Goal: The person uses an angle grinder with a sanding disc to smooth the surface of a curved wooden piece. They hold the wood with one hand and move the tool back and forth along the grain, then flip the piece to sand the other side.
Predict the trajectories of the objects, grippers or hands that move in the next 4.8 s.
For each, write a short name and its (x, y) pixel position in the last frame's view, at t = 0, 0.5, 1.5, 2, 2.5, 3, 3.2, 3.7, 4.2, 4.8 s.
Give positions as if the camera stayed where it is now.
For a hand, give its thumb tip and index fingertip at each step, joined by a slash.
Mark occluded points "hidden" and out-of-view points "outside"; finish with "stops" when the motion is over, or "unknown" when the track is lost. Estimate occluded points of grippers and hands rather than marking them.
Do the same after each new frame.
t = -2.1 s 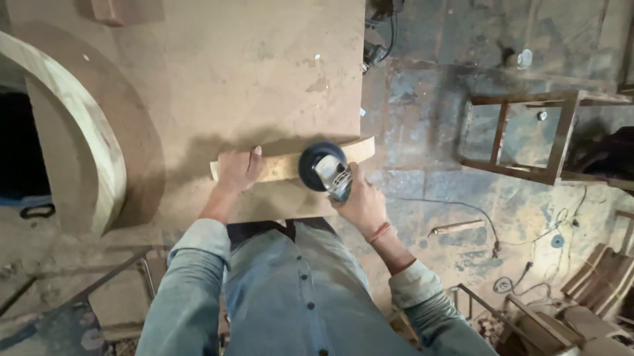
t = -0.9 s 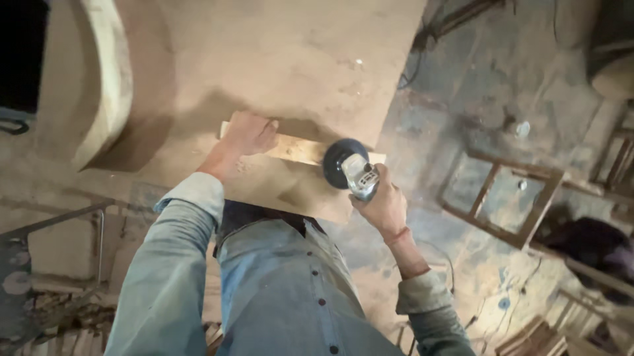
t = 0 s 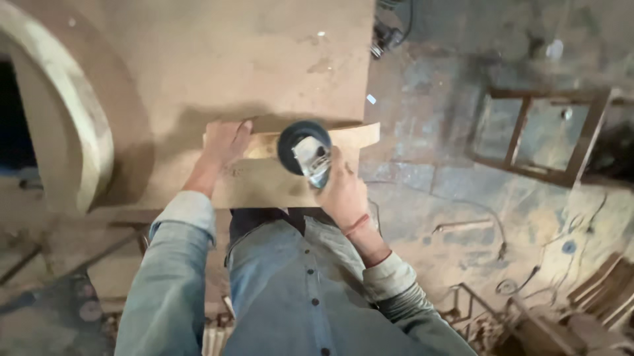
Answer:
angle grinder with sanding disc: (314, 162) (368, 171) (305, 169) (378, 182) (309, 170) (347, 176) (369, 174) (321, 163) (387, 166) (295, 171)
short curved wooden piece: (276, 145) (286, 149) (310, 143) (293, 146) (279, 141) (299, 143) (302, 141) (285, 145) (300, 143) (309, 135)
left hand: (253, 120)/(250, 127) (240, 124)/(232, 136) (242, 112)/(233, 125) (244, 115)/(232, 129) (250, 109)/(247, 119) (258, 116)/(254, 121) (259, 113)/(255, 121) (250, 114)/(256, 104) (252, 113)/(256, 107) (248, 102)/(249, 106)
right hand: (313, 179)/(335, 145) (353, 177)/(381, 164) (293, 189)/(325, 168) (366, 180)/(383, 181) (300, 185)/(333, 163) (333, 188)/(365, 173) (350, 177)/(383, 170) (312, 179)/(344, 149) (368, 167)/(391, 165) (290, 191)/(318, 164)

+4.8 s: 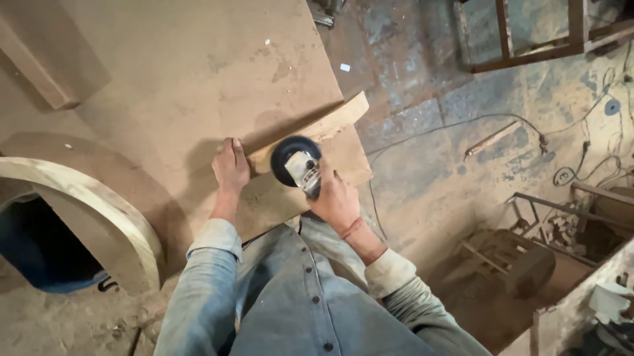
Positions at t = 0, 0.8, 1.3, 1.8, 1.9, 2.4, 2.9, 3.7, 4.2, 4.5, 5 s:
angle grinder with sanding disc: (306, 173) (370, 135) (350, 142) (384, 117) (379, 122) (345, 132) (390, 108) (412, 174) (471, 238) (475, 233) (489, 191)
short curved wooden piece: (303, 135) (299, 140) (289, 148) (291, 148) (291, 148) (283, 150) (291, 152) (307, 146) (301, 156) (311, 144) (267, 144)
left hand: (237, 135)/(240, 137) (245, 136)/(248, 141) (232, 143)/(236, 146) (225, 147)/(229, 149) (225, 145)/(228, 147) (223, 147)/(227, 150) (220, 151)/(224, 151) (263, 165)/(248, 157) (317, 161)/(307, 140) (342, 129)/(328, 115) (222, 155)/(226, 146)
right hand: (310, 192)/(322, 157) (353, 146)/(380, 128) (346, 159)/(362, 130) (371, 122)/(383, 111) (368, 132)/(383, 118) (342, 151)/(358, 123) (378, 114)/(381, 111) (393, 183)/(427, 167) (453, 230)/(486, 242) (457, 226)/(488, 237) (467, 189)/(503, 189)

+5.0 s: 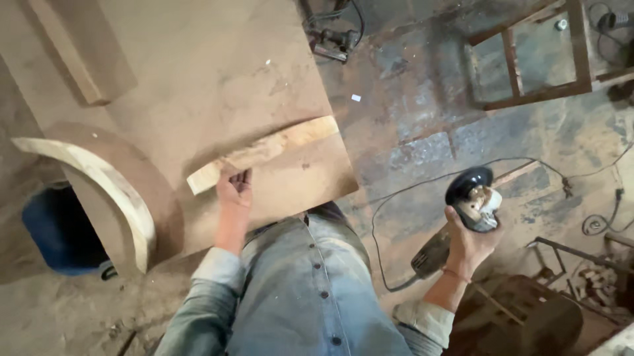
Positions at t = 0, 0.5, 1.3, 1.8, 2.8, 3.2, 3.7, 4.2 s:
angle grinder with sanding disc: (474, 212) (420, 176) (298, 159) (307, 150) (342, 143) (338, 142) (336, 136) (379, 142)
short curved wooden piece: (262, 150) (260, 154) (260, 162) (260, 161) (260, 160) (263, 158) (267, 164) (272, 157)
left hand: (220, 155)/(225, 148) (213, 149)/(213, 148) (217, 149)/(215, 143) (222, 157)/(219, 152) (209, 162)/(205, 154) (217, 150)/(214, 150) (212, 160)/(220, 169) (219, 154)/(221, 172)
right hand: (450, 207)/(490, 211) (397, 186)/(438, 168) (307, 174)/(304, 140) (313, 172)/(315, 130) (336, 161)/(350, 127) (328, 159)/(346, 129) (330, 148)/(344, 124) (365, 151)/(388, 142)

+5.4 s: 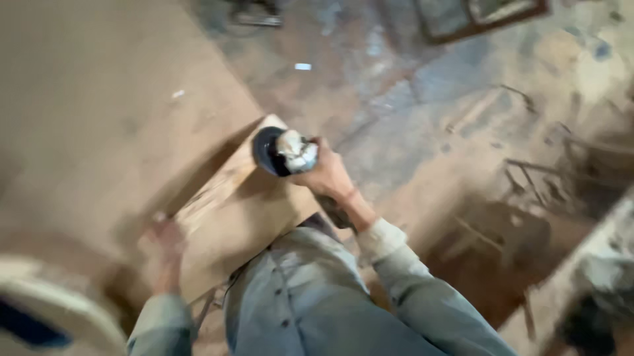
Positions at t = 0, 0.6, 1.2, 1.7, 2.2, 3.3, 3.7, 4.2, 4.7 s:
angle grinder with sanding disc: (299, 157) (274, 175) (314, 131) (239, 207) (283, 167) (225, 216) (290, 136) (288, 141) (219, 206)
short curved wooden piece: (222, 185) (229, 189) (223, 188) (206, 196) (218, 187) (225, 167) (216, 184) (214, 180) (224, 165)
left hand: (170, 201)/(168, 211) (177, 206)/(186, 218) (183, 200)/(189, 215) (148, 200)/(150, 192) (158, 204)/(155, 199) (141, 207)/(150, 206) (145, 218)/(150, 209) (142, 214)/(145, 208) (153, 212)/(151, 202)
right hand: (292, 178)/(309, 141) (281, 193)/(281, 154) (303, 146)/(311, 125) (253, 221)/(242, 184) (284, 186)/(287, 145) (241, 226)/(231, 190) (282, 155)/(298, 118) (284, 162)/(299, 127) (236, 220)/(221, 183)

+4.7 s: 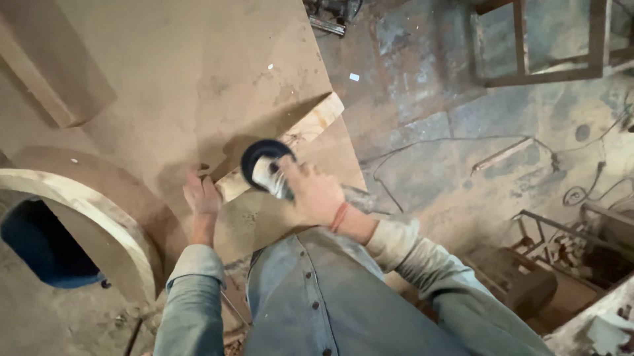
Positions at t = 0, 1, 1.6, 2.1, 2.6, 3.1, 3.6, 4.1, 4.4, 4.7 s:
angle grinder with sanding disc: (278, 178) (435, 184) (454, 198) (458, 195) (434, 191) (350, 185) (346, 181) (359, 176) (367, 175) (352, 176)
short curved wooden piece: (282, 144) (290, 189) (270, 172) (271, 172) (281, 180) (280, 181) (279, 186) stops
left hand: (209, 172)/(209, 162) (281, 203)/(272, 192) (260, 170)/(265, 176) (257, 172)/(270, 182) (273, 171)/(265, 173) (257, 168)/(251, 185) (255, 175)/(249, 193) (254, 176)/(246, 193) (250, 173)/(244, 190) (247, 177)/(245, 194)
right hand: (289, 195)/(287, 157) (416, 191)/(444, 175) (433, 201)/(463, 190) (437, 201)/(470, 184) (413, 203)/(448, 181) (339, 204)/(363, 169) (338, 204)/(358, 173) (350, 192)/(371, 165) (353, 188)/(375, 163) (343, 198)/(364, 166)

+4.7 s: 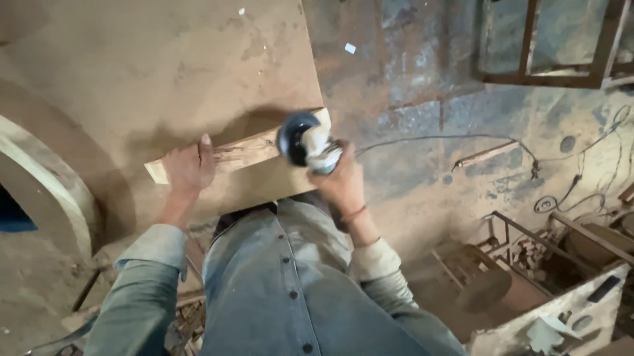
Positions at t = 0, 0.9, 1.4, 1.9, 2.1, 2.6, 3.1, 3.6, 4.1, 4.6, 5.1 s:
angle grinder with sanding disc: (323, 153) (261, 171) (326, 152) (317, 154) (274, 176) (309, 162) (372, 144) (399, 177) (395, 168) (400, 167) (418, 168)
short curved wooden piece: (243, 152) (226, 154) (245, 150) (244, 145) (237, 146) (243, 147) (233, 126) (231, 105) (220, 112) stops
left hand: (209, 137)/(206, 156) (175, 132)/(183, 136) (178, 133)/(185, 137) (172, 130)/(176, 133) (171, 128)/(177, 132) (168, 130)/(173, 132) (173, 124)/(178, 131) (202, 189)/(185, 160) (195, 191)/(172, 176) (198, 195)/(176, 181) (201, 140)/(190, 128)
right hand: (309, 175)/(337, 144) (267, 190)/(277, 153) (312, 169)/(340, 143) (303, 172)/(331, 144) (272, 194)/(290, 162) (298, 182)/(325, 149) (354, 157)/(385, 140) (379, 183)/(414, 174) (371, 175)/(413, 157) (375, 175)/(418, 158) (390, 175)/(438, 160)

